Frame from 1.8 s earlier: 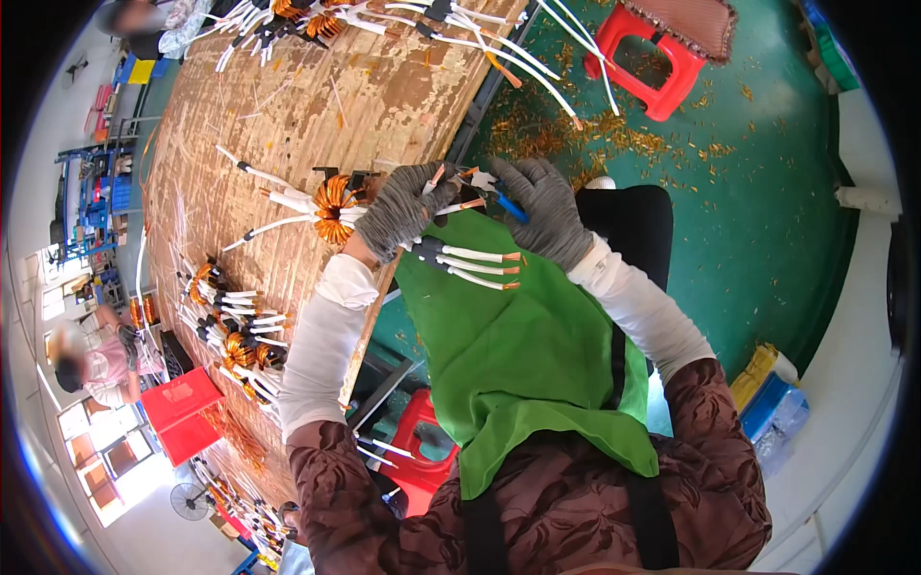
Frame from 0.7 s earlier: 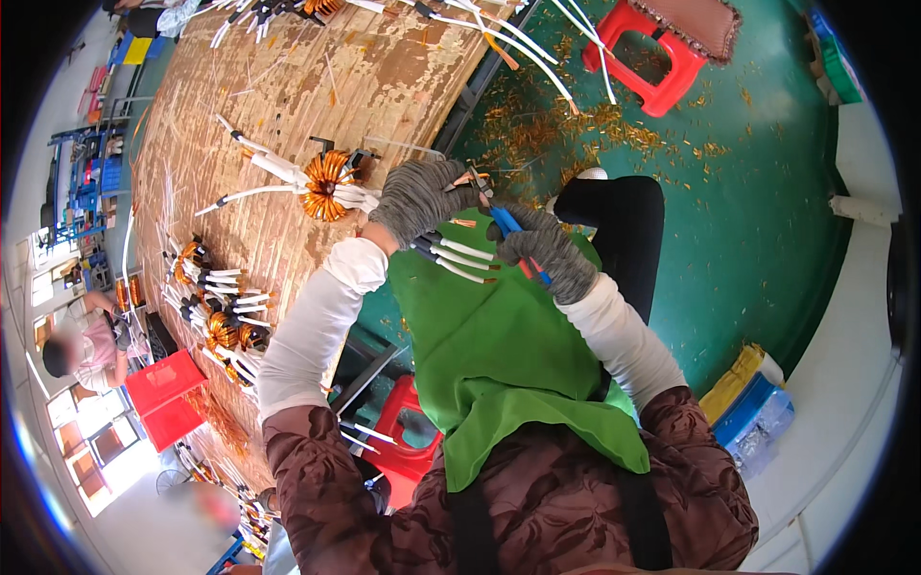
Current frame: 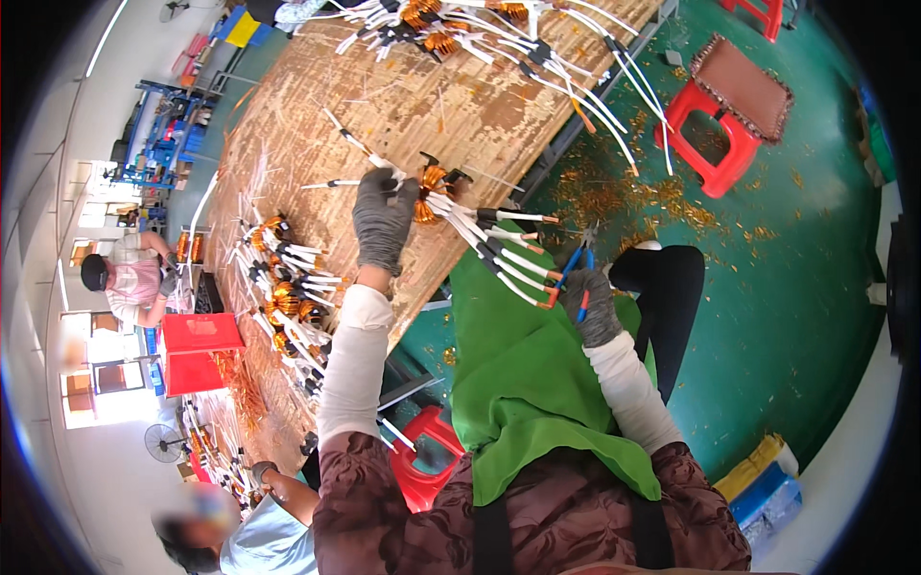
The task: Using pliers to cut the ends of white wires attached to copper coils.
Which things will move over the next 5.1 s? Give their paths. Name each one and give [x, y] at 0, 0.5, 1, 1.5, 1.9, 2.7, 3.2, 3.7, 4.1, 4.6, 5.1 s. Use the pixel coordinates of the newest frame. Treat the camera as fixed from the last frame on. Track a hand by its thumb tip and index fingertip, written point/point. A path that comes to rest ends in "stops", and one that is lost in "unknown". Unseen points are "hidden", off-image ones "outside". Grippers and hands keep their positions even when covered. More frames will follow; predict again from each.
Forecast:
blue and red handled pliers: [578, 263] [582, 268] [598, 273] [644, 278] [656, 266] [650, 255] [660, 256] [685, 244] [665, 285] [682, 273] [724, 270]
copper coil with white wires: [429, 194] [432, 179] [302, 178] [387, 236] [389, 231] [406, 232] [392, 234] [377, 237] [386, 239] [394, 228] [402, 229]
left hand: [430, 179]/[405, 172] [421, 173]/[423, 173] [282, 190]/[314, 122] [382, 214]/[400, 196] [578, 225]/[594, 206] [640, 216]/[641, 210] [654, 224]/[650, 221] [651, 229]/[642, 240] [660, 254]/[647, 235] [655, 239]/[630, 220] [600, 154]/[597, 131]
right hand: [582, 274]/[577, 254] [578, 279]/[578, 257] [599, 270]/[598, 264] [632, 291]/[643, 271] [637, 277]/[656, 253] [641, 278]/[662, 242] [652, 280]/[655, 251] [699, 245]/[695, 207] [664, 300]/[653, 268] [674, 278]/[683, 258] [710, 282]/[723, 257]

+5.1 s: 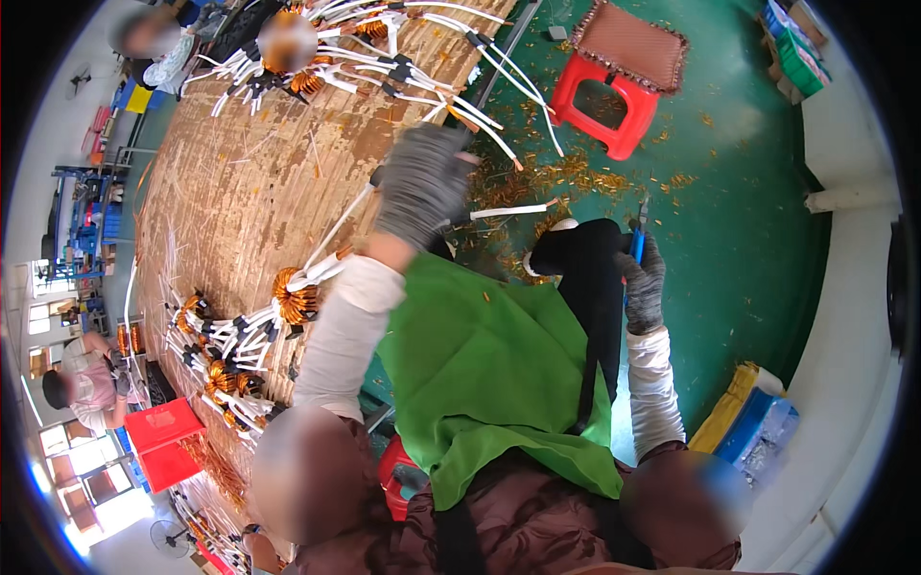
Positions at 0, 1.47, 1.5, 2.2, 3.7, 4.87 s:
blue and red handled pliers: [639, 239] [514, 204] [513, 204] [529, 227] [460, 270] [435, 219]
copper coil with white wires: [296, 296] [299, 299] [296, 299] [294, 301] [307, 306] [350, 288]
left hand: [473, 163]/[465, 140] [485, 165]/[482, 161] [483, 167]/[480, 163] [499, 189]/[497, 180] [350, 248]/[348, 233] [383, 222]/[395, 212]
right hand: [626, 255]/[635, 225] [522, 229]/[516, 175] [520, 239]/[510, 185] [536, 266]/[516, 231] [465, 292]/[461, 244] [456, 233]/[418, 195]

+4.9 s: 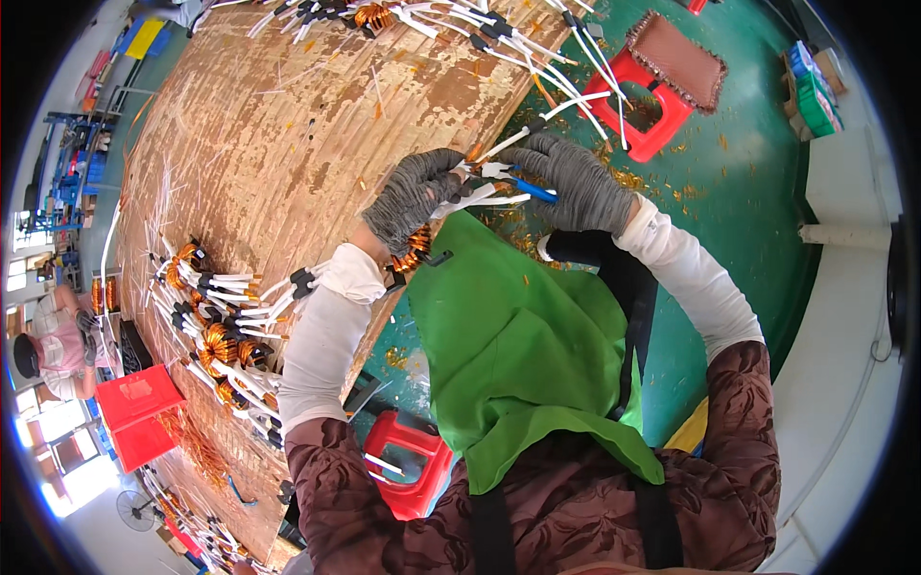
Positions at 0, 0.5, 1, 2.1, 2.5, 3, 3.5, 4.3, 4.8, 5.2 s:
blue and red handled pliers: [521, 184] [488, 210] [565, 191] [481, 211] [516, 219] [522, 195] [514, 195] [522, 208] [612, 178] [498, 180]
left hand: [467, 176]/[471, 168] [454, 168]/[459, 164] [500, 191]/[469, 186] [458, 169]/[462, 165] [499, 177]/[476, 169] [469, 183]/[473, 178] [472, 185]/[473, 176] [496, 183]/[480, 184] [498, 179]/[473, 172] [454, 176]/[455, 171]
right hand: [538, 203]/[509, 155] [498, 229]/[466, 211] [548, 216]/[537, 196] [481, 229]/[468, 208] [511, 236]/[499, 218] [535, 228]/[532, 175] [529, 229]/[526, 174] [525, 236]/[517, 232] [589, 178]/[582, 175] [495, 176]/[487, 174]

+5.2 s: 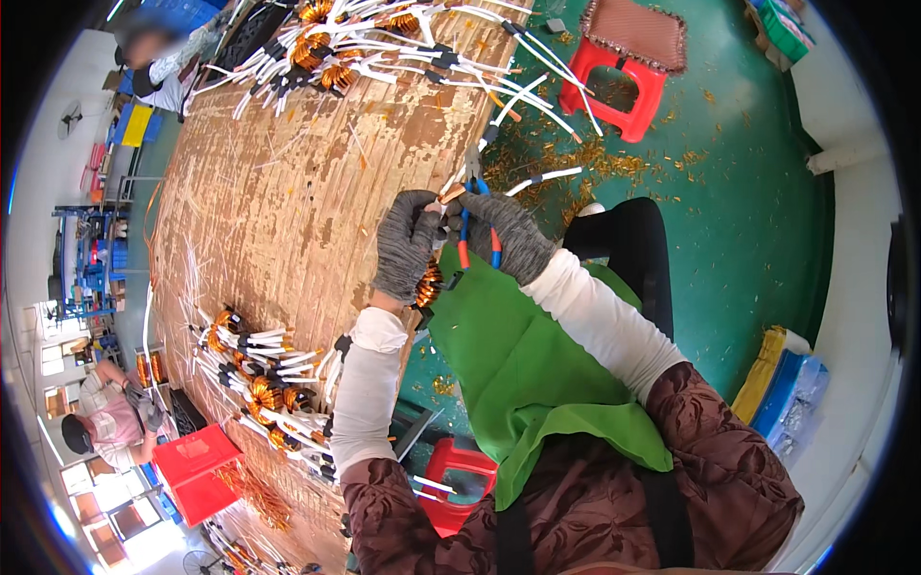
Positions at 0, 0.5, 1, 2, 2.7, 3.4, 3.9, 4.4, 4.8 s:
blue and red handled pliers: [476, 201] [462, 186] [547, 146] [545, 257] [531, 252] [480, 181] [468, 186] [445, 219] [490, 232]
copper coil with white wires: [419, 282] [419, 285] [417, 277] [378, 259] [387, 265] [385, 263] [392, 268] [372, 254] [373, 257]
left hand: [437, 208]/[438, 202] [443, 213]/[446, 212] [443, 312]/[415, 236] [385, 187]/[385, 164] [426, 186]/[435, 181] [427, 191]/[430, 182] [425, 191]/[427, 178] [417, 181]/[419, 175] [469, 214]/[441, 210]
right hand: [472, 198]/[466, 199] [456, 203]/[456, 197] [544, 162]/[520, 143] [544, 279]/[530, 246] [533, 253]/[526, 231] [503, 196]/[477, 161] [487, 196]/[457, 170] [458, 228]/[430, 218] [489, 240]/[483, 238]

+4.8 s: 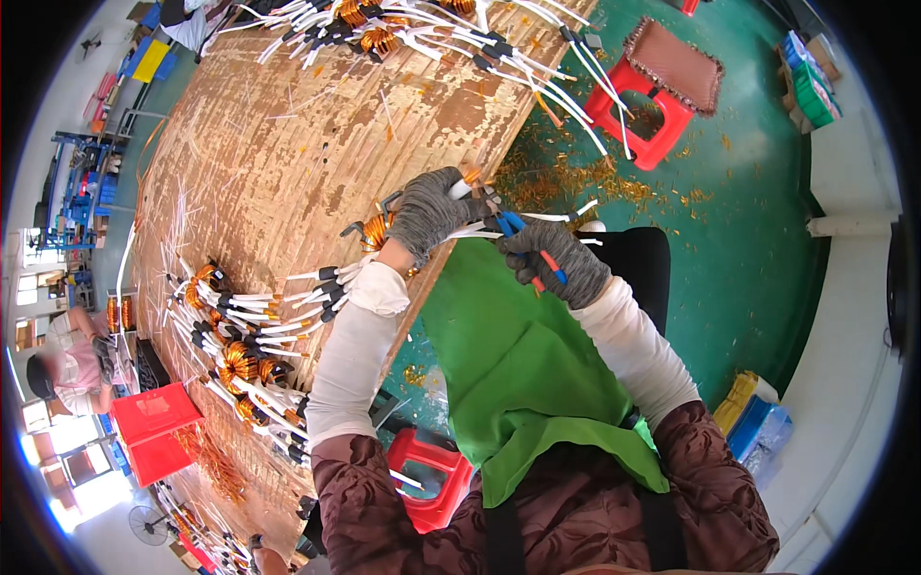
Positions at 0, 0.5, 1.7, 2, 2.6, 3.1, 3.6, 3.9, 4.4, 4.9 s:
blue and red handled pliers: [514, 230] [520, 208] [509, 182] [510, 181] [493, 190] [488, 224] [496, 225] [500, 243] [514, 251] [558, 244]
copper coil with white wires: [386, 233] [402, 255] [404, 256] [406, 256] [396, 252] [401, 249] [400, 252] [395, 246] [386, 241] [397, 259]
left hand: [495, 207]/[465, 198] [460, 195]/[465, 179] [457, 190]/[465, 178] [456, 189]/[463, 177] [451, 186]/[457, 176] [451, 183]/[458, 171] [466, 202]/[467, 185] [477, 208]/[466, 199] [493, 222]/[470, 209] [464, 206]/[467, 192]
right hand: [513, 238]/[505, 235] [531, 234]/[524, 188] [531, 194]/[499, 153] [527, 202]/[496, 161] [513, 214]/[499, 176] [487, 229]/[467, 229] [498, 245]/[501, 207] [496, 261]/[487, 232] [513, 263]/[497, 253] [560, 262]/[545, 244]

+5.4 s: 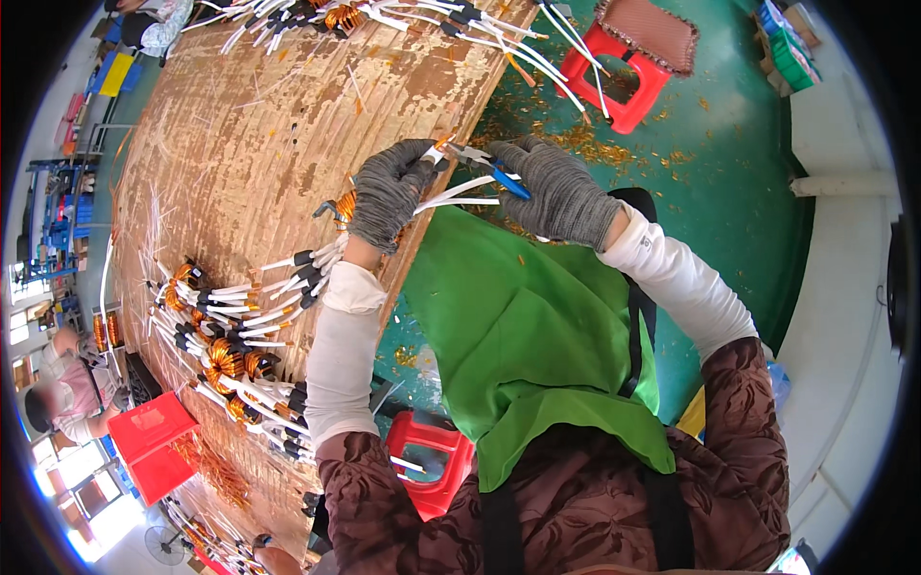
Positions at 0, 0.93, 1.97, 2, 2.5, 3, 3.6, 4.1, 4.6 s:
blue and red handled pliers: [497, 172] [479, 177] [477, 163] [485, 155] [481, 148] [594, 282] [587, 280] [577, 289] [586, 281]
copper coil with white wires: [358, 214] [359, 211] [361, 216] [367, 214] [364, 217] [347, 223] outside outside outside
left hand: [431, 163]/[438, 151] [431, 161]/[431, 149] [430, 163]/[428, 156] [443, 160]/[441, 151] [455, 178]/[445, 147] [408, 210]/[397, 190] outside [374, 54]/[370, 29] [194, 321]/[192, 292]
right hand: [515, 198]/[503, 152] [474, 187]/[468, 194] [461, 155]/[450, 155] [471, 147]/[461, 150] [475, 151]/[472, 144] [588, 286]/[575, 273] [577, 280]/[571, 269] [582, 296]/[570, 290] [592, 278]/[573, 274]

